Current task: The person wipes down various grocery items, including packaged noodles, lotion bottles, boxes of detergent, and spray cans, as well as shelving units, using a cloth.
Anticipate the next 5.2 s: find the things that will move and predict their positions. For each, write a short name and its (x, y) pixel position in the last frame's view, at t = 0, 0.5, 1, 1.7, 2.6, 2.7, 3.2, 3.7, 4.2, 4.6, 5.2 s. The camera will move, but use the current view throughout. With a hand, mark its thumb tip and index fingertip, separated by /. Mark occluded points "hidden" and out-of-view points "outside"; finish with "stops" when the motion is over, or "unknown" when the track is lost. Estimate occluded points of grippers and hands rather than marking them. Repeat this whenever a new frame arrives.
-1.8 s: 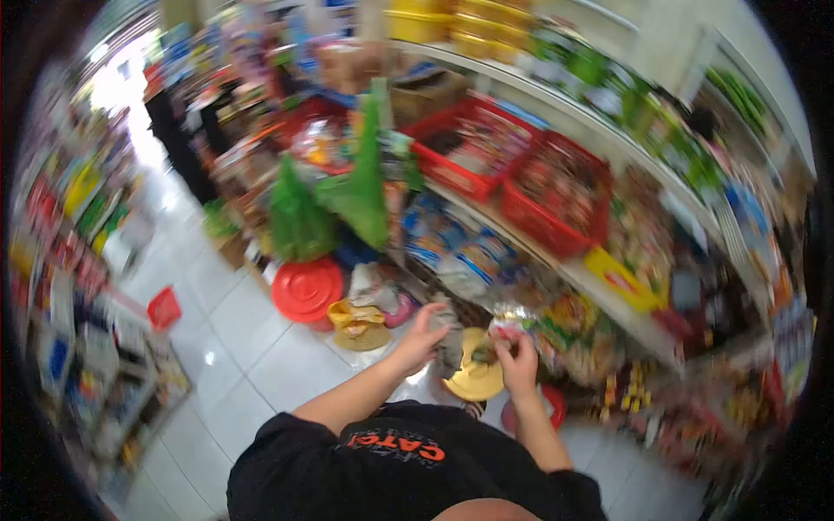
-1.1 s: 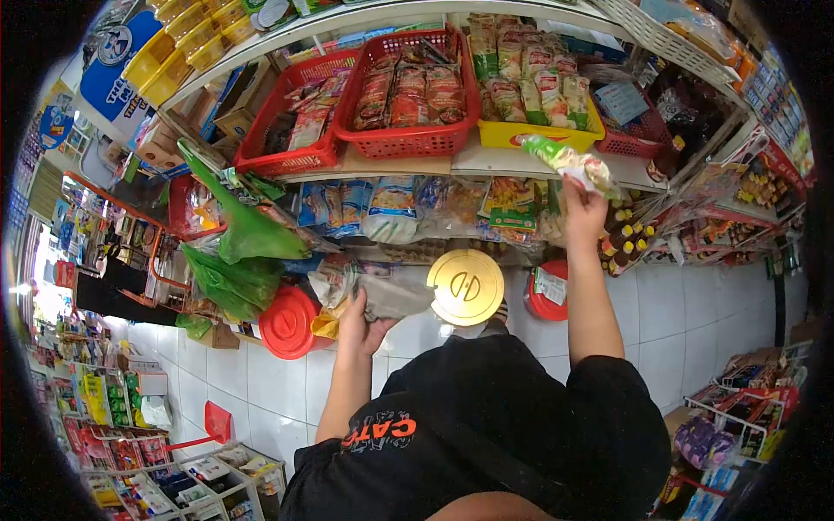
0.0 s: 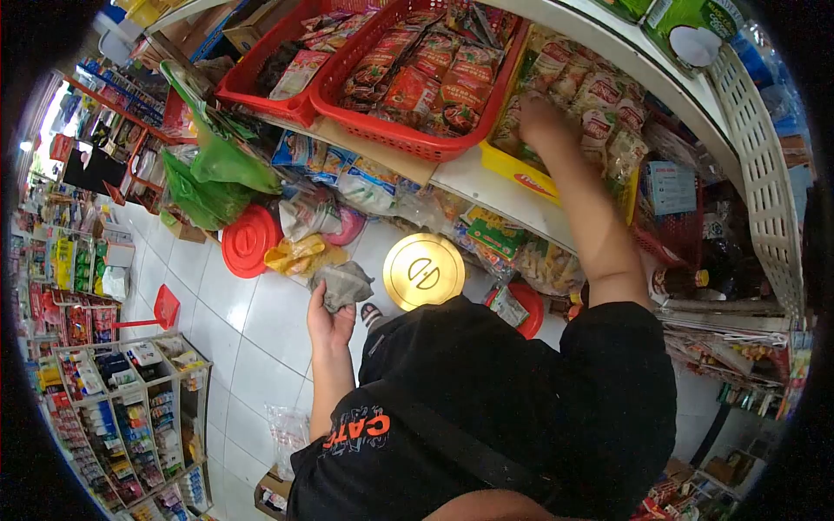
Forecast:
grey cleaning cloth: (343, 285) (365, 241) (363, 212) (296, 248) (300, 276) (314, 252) (308, 231) (307, 249) (299, 256) (385, 182) (356, 218)
green and cream mayonnaise pouch: (532, 120) (516, 145) (329, 205) (290, 191) (286, 204) (311, 201) (329, 217) (344, 202) (344, 207) (334, 217) (377, 236)
left hand: (321, 283)/(329, 270) (334, 232)/(360, 219) (346, 253)/(353, 212) (299, 235)/(292, 210) (276, 219)/(304, 212) (295, 223)/(324, 222) (308, 230)/(337, 228) (328, 225)/(354, 217) (316, 231)/(349, 232) (319, 233)/(354, 226) (347, 233)/(380, 228)
right hand: (524, 123)/(525, 98) (510, 148)/(551, 107) (379, 237)/(366, 204) (320, 259)/(306, 244) (320, 285)/(307, 270) (332, 253)/(322, 237) (322, 256)/(306, 233) (317, 261)/(306, 245) (332, 285)/(311, 272) (400, 215)/(393, 193) (383, 270)/(370, 253)

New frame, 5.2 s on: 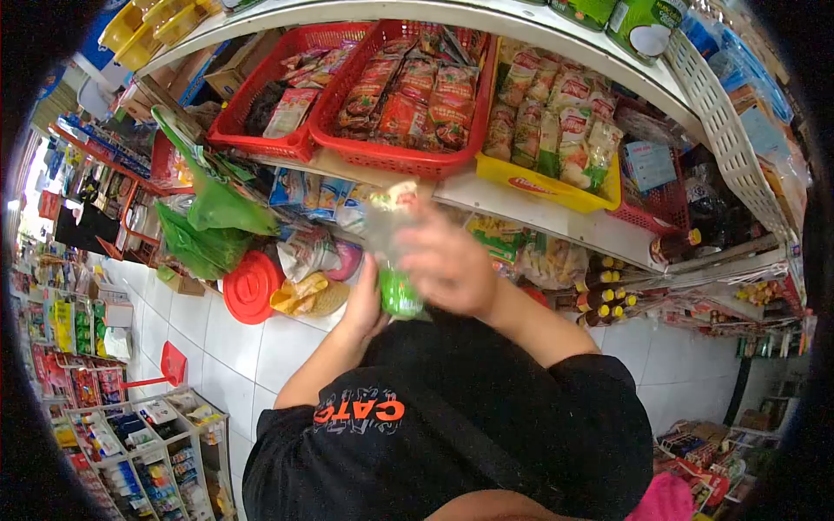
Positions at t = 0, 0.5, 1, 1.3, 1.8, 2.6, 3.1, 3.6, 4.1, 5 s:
grey cleaning cloth: (388, 232) (430, 220) (413, 195) hidden hidden (326, 206) (299, 246) (282, 287) (301, 285) (377, 260)
green and cream mayonnaise pouch: (397, 253) (386, 232) (419, 255) (394, 242) (371, 238) (384, 248) (565, 109) (515, 60) hidden hidden
left hand: (371, 253)/(399, 245) (362, 243)/(399, 231) (395, 250)/(419, 250) (376, 254)/(402, 246) (350, 255)/(375, 238) (330, 226)/(314, 209) (300, 258)/(284, 244) (287, 296)/(271, 283) (306, 288)/(292, 273) (372, 264)/(365, 237)
right hand: (419, 276)/(407, 261) (443, 231)/(448, 202) (428, 216)/(427, 193) (409, 258)/(395, 236) (395, 283)/(392, 259) (405, 292)/(403, 257) (534, 135)/(556, 119) (511, 81)/(528, 57) (502, 144)/(494, 128) (563, 137)/(557, 130)

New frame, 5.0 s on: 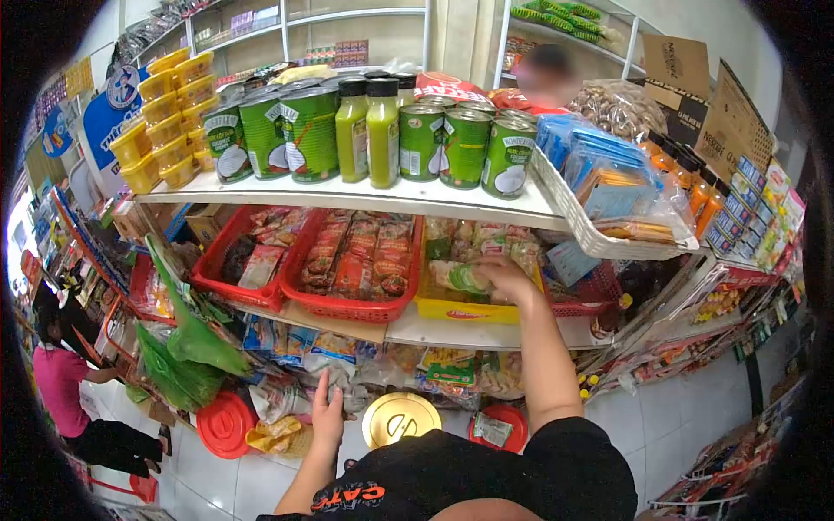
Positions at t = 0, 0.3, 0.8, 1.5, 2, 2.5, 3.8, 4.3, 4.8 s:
grey cleaning cloth: (344, 388) (395, 385) (391, 390) (362, 384) (369, 377) (369, 363) (339, 376) (382, 319) (360, 388)
green and cream mayonnaise pouch: (461, 276) (442, 286) (330, 375) (315, 371) (317, 358) (329, 365) (314, 382) (326, 367) (299, 370)
left hand: (340, 391)/(332, 371) (371, 383)/(391, 374) (361, 394)/(367, 378) (337, 386)/(322, 368) (325, 366)/(337, 348) (349, 373)/(344, 351) (314, 381)/(340, 367) (331, 382)/(336, 365) (294, 382)/(313, 370)
right hand: (476, 269)/(473, 264) (477, 333)/(472, 301) (394, 416)/(379, 374) (372, 401)/(361, 382) (383, 389)/(373, 379) (384, 382)/(372, 372) (370, 398)/(356, 393) (403, 325)/(393, 311) (386, 402)/(358, 381)

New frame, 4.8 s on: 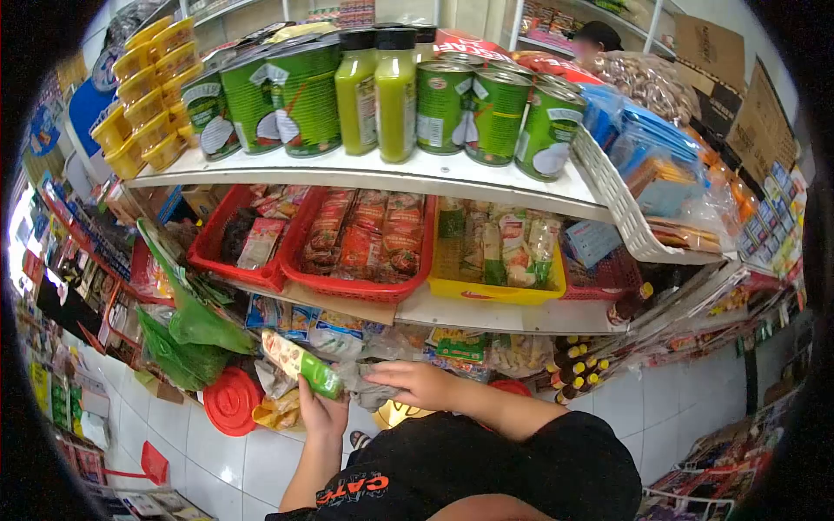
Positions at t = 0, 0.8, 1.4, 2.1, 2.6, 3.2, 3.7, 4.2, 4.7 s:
grey cleaning cloth: (369, 384) (359, 337) (377, 362) (357, 377) (345, 384) (339, 376) (349, 364) (347, 348) (298, 399)
green and cream mayonnaise pouch: (302, 365) (330, 377) (325, 366) (387, 365) (462, 219) (448, 219) stops
green and cream mayonnaise pouch: hidden hidden hidden hidden hidden hidden (503, 245) (382, 280) (265, 385)
left hand: (297, 374)/(317, 361) (318, 388)/(338, 375) (320, 383)/(345, 364) (354, 386)/(352, 364) (331, 387)/(330, 368) (326, 379)/(323, 360) (339, 367)/(340, 350) (329, 367)/(339, 340) (264, 420)/(284, 383)
right hand: (396, 398)/(366, 377) (365, 348)/(362, 324) (383, 367)/(373, 344) (398, 392)/(388, 365) (467, 230)/(476, 206) (492, 259)/(497, 255) (494, 257)/(495, 254) (395, 309)/(394, 303) (296, 415)/(285, 378)

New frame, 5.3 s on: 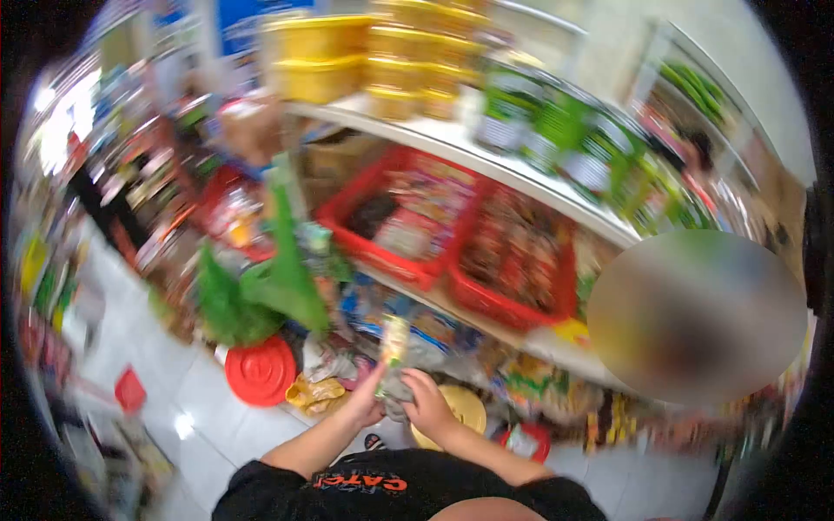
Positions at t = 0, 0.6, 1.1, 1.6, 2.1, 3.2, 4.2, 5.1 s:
grey cleaning cloth: (397, 391) (360, 359) (465, 372) (521, 396) (528, 382) (521, 367) (505, 375) (474, 393)
green and cream mayonnaise pouch: (391, 352) (371, 383) (476, 382) (490, 384) (501, 384) (491, 394) (479, 404) (508, 397)
left hand: (378, 363)/(400, 368) (349, 382)/(382, 393) (475, 390)/(491, 401) (505, 397)/(510, 393) (519, 403)/(520, 384) (492, 406)/(501, 395) (470, 414)/(491, 410) (464, 402)/(454, 383)
right hand: (401, 402)/(401, 380) (380, 375)/(362, 362) (494, 382)/(482, 373) (529, 392)/(519, 383) (533, 383)/(528, 369) (526, 363)/(525, 346) (511, 361)/(509, 345) (508, 426)/(503, 406)

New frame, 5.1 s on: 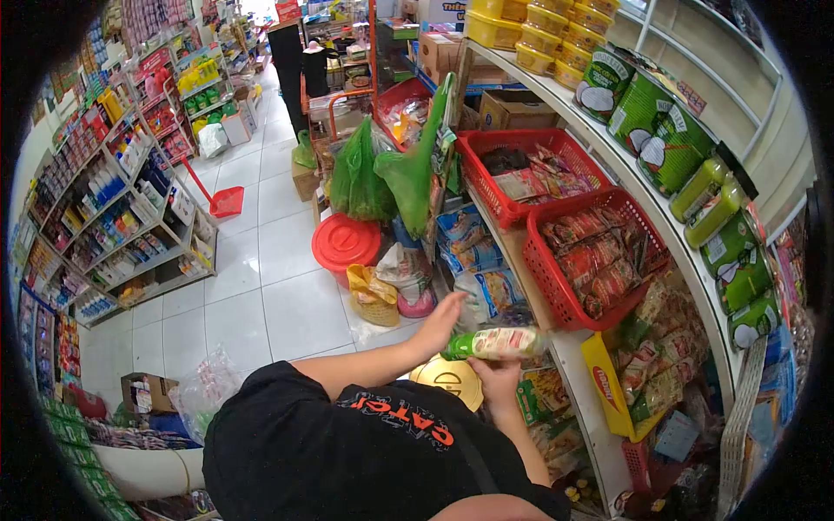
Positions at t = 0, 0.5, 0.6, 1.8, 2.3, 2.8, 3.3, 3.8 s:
grey cleaning cloth: (472, 310) (458, 324) (453, 344) (462, 343) (455, 311) (443, 313) (479, 325) hidden
green and cream mayonnaise pouch: (495, 344) (490, 358) (512, 363) (634, 324) (634, 324) hidden hidden hidden
green and cream mayonnaise pouch: hidden hidden hidden hidden hidden (666, 369) (555, 353) (473, 302)
left hand: (458, 305)/(465, 291) (469, 325)/(471, 316) (465, 316)/(470, 309) (453, 365)/(454, 359) (457, 326)/(448, 329) (444, 332)/(440, 329) (475, 376)/(489, 328) (467, 357)/(480, 337)
right hand: (472, 357)/(484, 339) (481, 363)/(497, 340) (518, 350)/(527, 334) (640, 340)/(655, 330) (635, 338)/(646, 330) (666, 336)/(687, 336) (571, 350)/(616, 355) (480, 330)/(473, 320)

